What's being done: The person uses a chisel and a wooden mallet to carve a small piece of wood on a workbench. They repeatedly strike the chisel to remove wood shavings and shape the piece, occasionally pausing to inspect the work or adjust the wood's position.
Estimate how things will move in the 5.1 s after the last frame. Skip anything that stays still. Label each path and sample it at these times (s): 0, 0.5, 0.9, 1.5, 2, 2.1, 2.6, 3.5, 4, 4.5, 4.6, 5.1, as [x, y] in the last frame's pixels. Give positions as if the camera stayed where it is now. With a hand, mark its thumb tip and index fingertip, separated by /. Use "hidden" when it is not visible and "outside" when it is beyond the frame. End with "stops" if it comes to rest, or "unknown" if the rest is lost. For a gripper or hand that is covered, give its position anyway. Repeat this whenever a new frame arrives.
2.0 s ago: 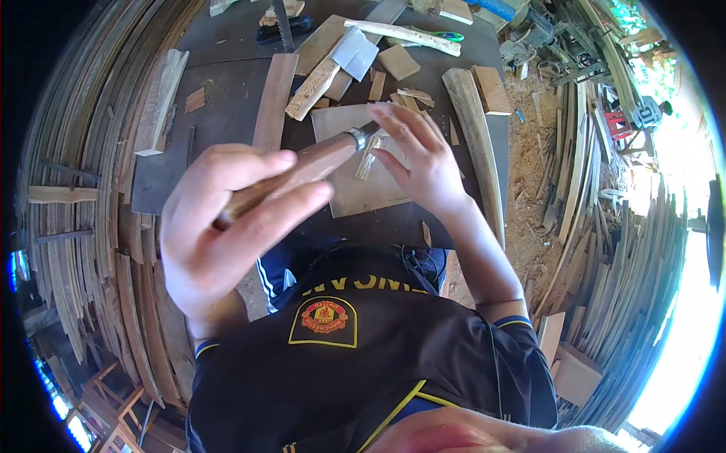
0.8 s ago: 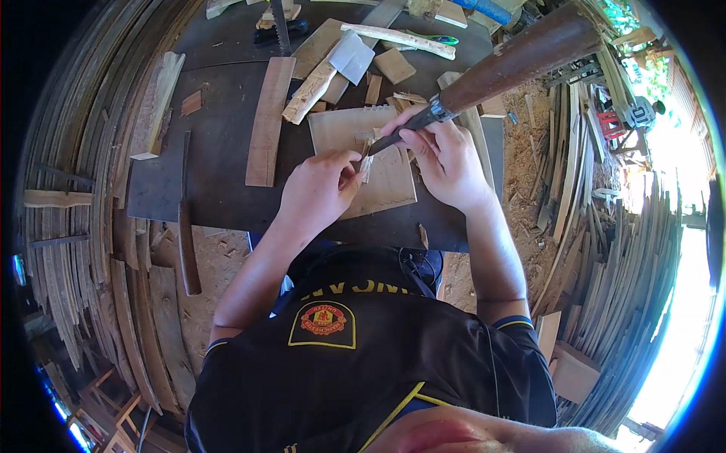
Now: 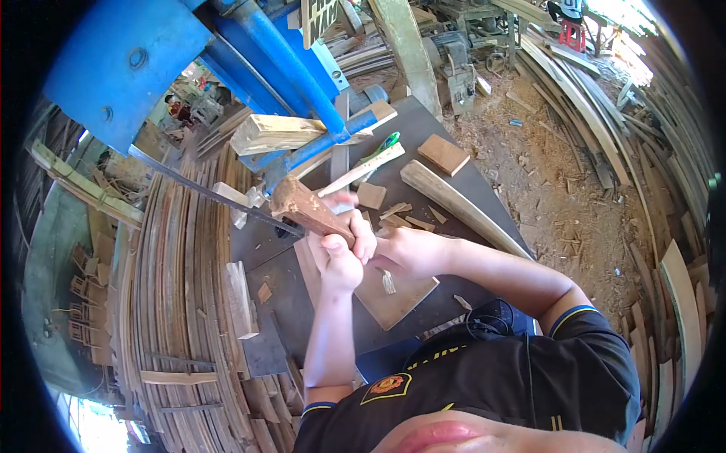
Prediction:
chisel with brown wooden handle: [329, 224] [333, 233] [324, 236] [324, 243] [331, 236] [330, 233] [332, 284] [319, 234] [315, 260] [313, 263] [319, 260] [335, 257]
left hand: [325, 247]/[346, 194] [328, 251]/[345, 232] [307, 250]/[334, 231] [307, 256]/[334, 237] [322, 250]/[341, 234] [322, 248]/[341, 232] [327, 302]/[343, 265] [300, 246]/[328, 231] [297, 274]/[326, 251] [305, 279]/[328, 253] [312, 277]/[333, 252] [347, 271]/[354, 248]
right hand: [374, 268]/[371, 257] [449, 236]/[454, 200] [453, 238]/[460, 206] [457, 237]/[463, 205] [463, 237]/[463, 206] [462, 237]/[462, 205] stops

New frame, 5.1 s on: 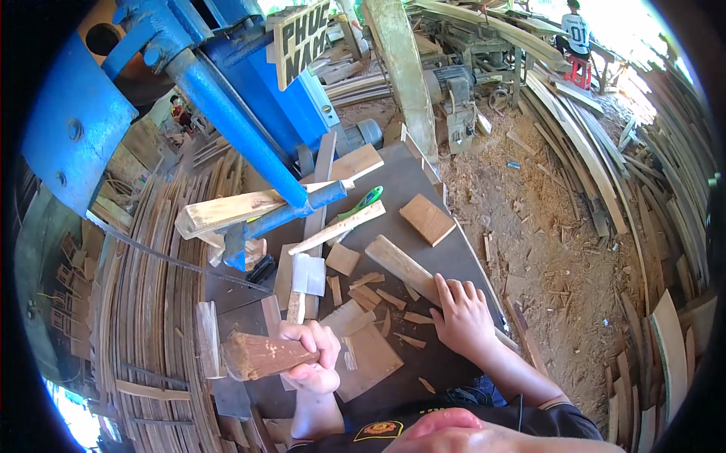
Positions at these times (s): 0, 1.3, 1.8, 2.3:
chisel with brown wooden handle: [286, 354] [299, 291] [347, 273] [330, 287]
long wooden club mallet: [431, 288] [442, 244] [499, 251] hidden
left hand: [292, 380]/[310, 339] [311, 292]/[334, 296] [362, 286]/[376, 274] [341, 307]/[365, 293]
right hand: [437, 314]/[443, 277] [473, 289]/[482, 260] [494, 321]/[500, 198] unknown

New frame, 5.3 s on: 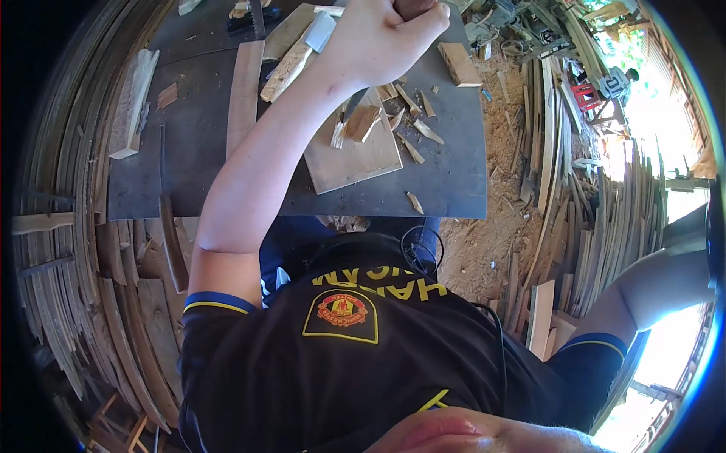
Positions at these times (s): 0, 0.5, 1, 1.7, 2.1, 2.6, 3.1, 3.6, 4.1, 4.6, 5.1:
chisel with brown wooden handle: [380, 57] [367, 68] [359, 73] [369, 54] [403, 29] [404, 114] [458, 141] [448, 146] [452, 145] [450, 77] [406, 32]
long wooden club mallet: hidden hidden hidden [603, 103] [464, 123] [415, 83] stops
thin split wood sliver: [338, 134] [338, 134] [338, 134] [338, 134] [338, 123] [338, 110] [338, 98] [336, 104] [339, 102] [331, 110] [330, 105]
left hand: [443, 6]/[436, 9] [434, 4]/[415, 17] outside/[407, 11] [427, 12]/[405, 19] [425, 37]/[405, 47] [421, 130]/[403, 105] [354, 145]/[345, 115] [330, 128]/[339, 102] [327, 115]/[347, 99] [324, 116]/[340, 95] [327, 115]/[335, 97]

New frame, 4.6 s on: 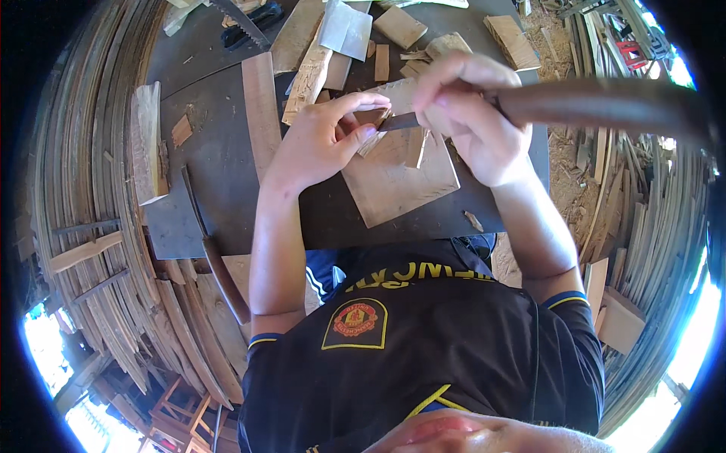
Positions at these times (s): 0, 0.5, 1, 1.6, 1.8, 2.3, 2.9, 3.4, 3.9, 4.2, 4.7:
chisel with brown wooden handle: [522, 105] [456, 32] [363, 22] [316, 19] [314, 16] [520, 106] [434, 33] [351, 19] [396, 14] [481, 35] [500, 115]
thin split wood sliver: [372, 130] [373, 126] [378, 132] [384, 128] [385, 125] [381, 129] [382, 123] [387, 124] [385, 128] [387, 121] [372, 120]
left hand: [367, 129]/[381, 101] [369, 128]/[375, 104] [379, 149]/[370, 123] [381, 146]/[355, 125] [381, 146]/[354, 125] [382, 147]/[357, 131] [381, 145]/[356, 117] [383, 145]/[356, 108] [380, 128]/[360, 121] [386, 131]/[362, 121] [371, 135]/[350, 125]
right hand: [439, 97]/[418, 101] [401, 43]/[385, 49] [329, 51]/[319, 61] [293, 40]/[289, 47] [298, 43]/[299, 55] [446, 95]/[439, 91] [377, 51]/[362, 59] [317, 44]/[313, 53] [353, 52]/[350, 60] [411, 64]/[403, 64] [427, 119]/[420, 120]

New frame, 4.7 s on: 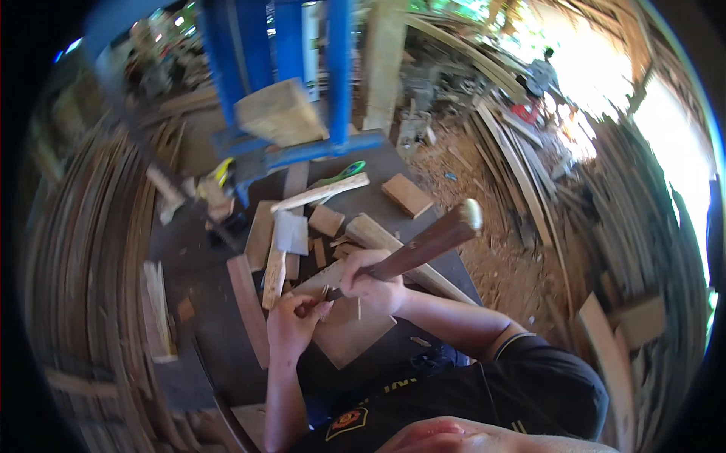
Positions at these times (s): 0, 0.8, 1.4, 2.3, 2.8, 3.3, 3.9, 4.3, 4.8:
chisel with brown wooden handle: [397, 263] [421, 263] [433, 297] [489, 268] [481, 267] [480, 290] [443, 335] [436, 316] [433, 309]
small wood block workpiece: [354, 308] [354, 308] [354, 308] [354, 308] [346, 299] [290, 311] [284, 327] [288, 327] [291, 326]
thin split wood sliver: [324, 296] [325, 302] [321, 299] [307, 265] stops
left hand: [327, 307]/[311, 303] [303, 301]/[297, 292] [298, 297]/[294, 294] [318, 308]/[315, 306] [340, 316]/[327, 312] [288, 330]/[284, 329] [289, 343]/[284, 341] [294, 344]/[289, 343] [295, 343]/[290, 341]
right hand: [352, 286]/[347, 288] [372, 288]/[370, 290] [375, 312]/[369, 316] [428, 274]/[425, 278] [424, 278]/[417, 281] [425, 278]/[421, 280] [378, 350]/[377, 350] [389, 325]/[385, 320] [386, 302]/[393, 298]

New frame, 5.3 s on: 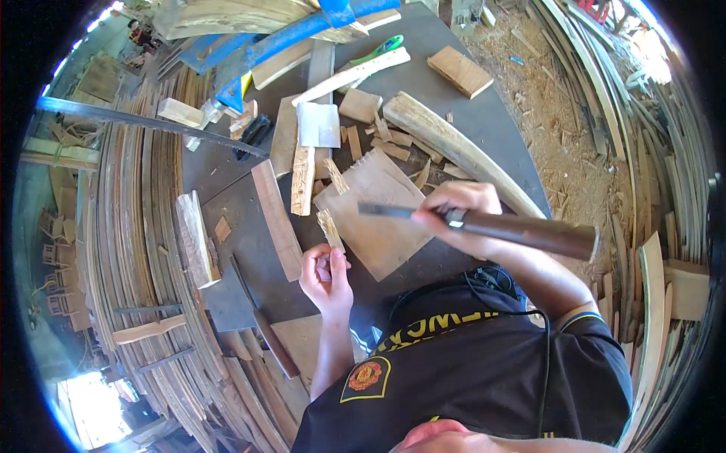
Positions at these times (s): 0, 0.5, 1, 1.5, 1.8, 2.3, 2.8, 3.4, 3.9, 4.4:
chisel with brown wooden handle: [479, 223] [428, 219] [437, 212] [446, 219] [495, 197] [521, 170] [478, 150] [345, 121] [291, 187] [317, 168]
small wood block workpiece: [330, 230] [331, 234] [358, 208] [369, 225] [390, 205] [385, 214] [388, 214] [384, 225] [381, 231] [374, 246]
left hand: [335, 250]/[331, 248] [333, 241]/[329, 241] [355, 223]/[345, 232] [376, 228]/[364, 210] [391, 224]/[384, 208] [406, 222]/[364, 185] [408, 222]/[364, 184] [401, 227]/[360, 196] [316, 237]/[221, 123] [349, 127]/[320, 157]
right hand: [416, 216]/[427, 211] [384, 207]/[386, 195] [394, 201]/[404, 197] [402, 201]/[422, 199] [444, 178]/[442, 188] [507, 152]/[500, 178] [416, 167]/[427, 179] [339, 189]/[347, 190] [319, 221]/[310, 206] [478, 162]/[489, 110]

